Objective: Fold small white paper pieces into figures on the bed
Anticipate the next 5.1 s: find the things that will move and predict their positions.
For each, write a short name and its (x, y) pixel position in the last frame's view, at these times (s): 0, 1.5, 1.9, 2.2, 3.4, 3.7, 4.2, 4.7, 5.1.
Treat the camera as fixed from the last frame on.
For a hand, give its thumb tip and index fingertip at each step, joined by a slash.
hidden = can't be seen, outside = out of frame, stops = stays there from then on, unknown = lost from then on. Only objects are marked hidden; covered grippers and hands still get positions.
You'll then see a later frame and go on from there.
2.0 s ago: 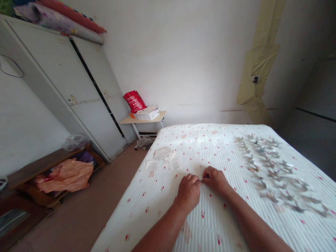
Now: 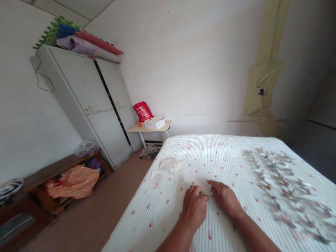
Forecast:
left hand: (202, 199)/(207, 201) (212, 203)/(207, 199) (209, 201)/(207, 199) (211, 204)/(211, 203) (204, 198)/(206, 202) stops
right hand: (215, 188)/(207, 182) (210, 192)/(200, 181) (216, 192)/(203, 182) (217, 195)/(204, 183) (215, 196)/(210, 198) (213, 197)/(211, 201) (213, 196)/(212, 201) (212, 194)/(213, 200) (213, 193)/(213, 199)

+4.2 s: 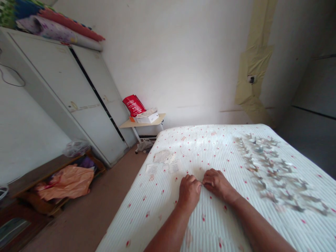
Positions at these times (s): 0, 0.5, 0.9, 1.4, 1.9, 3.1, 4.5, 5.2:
right hand: (206, 183)/(205, 188) (205, 181)/(206, 186) (206, 180)/(206, 185) (204, 182)/(203, 185) (206, 180)/(204, 185) (205, 179)/(204, 183) (207, 182)/(206, 182) (209, 182)/(207, 181)

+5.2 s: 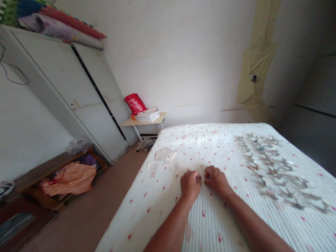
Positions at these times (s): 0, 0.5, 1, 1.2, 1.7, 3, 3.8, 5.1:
small white folded paper: (202, 180) (203, 179) (202, 180) (202, 179) (201, 172) (202, 175) (197, 168) (201, 173)
left hand: (198, 181)/(200, 180) (198, 181)/(201, 182) (199, 182)/(200, 181) (198, 180)/(201, 181) (199, 176)/(198, 176) (202, 179)/(202, 182) (197, 172)/(197, 175) (200, 175)/(204, 176)
right hand: (209, 180)/(207, 179) (209, 180)/(203, 177) (208, 180)/(205, 180) (208, 179)/(203, 175) (201, 174)/(202, 174) (201, 173)/(206, 180) (203, 169)/(204, 176) (201, 172)/(204, 177)

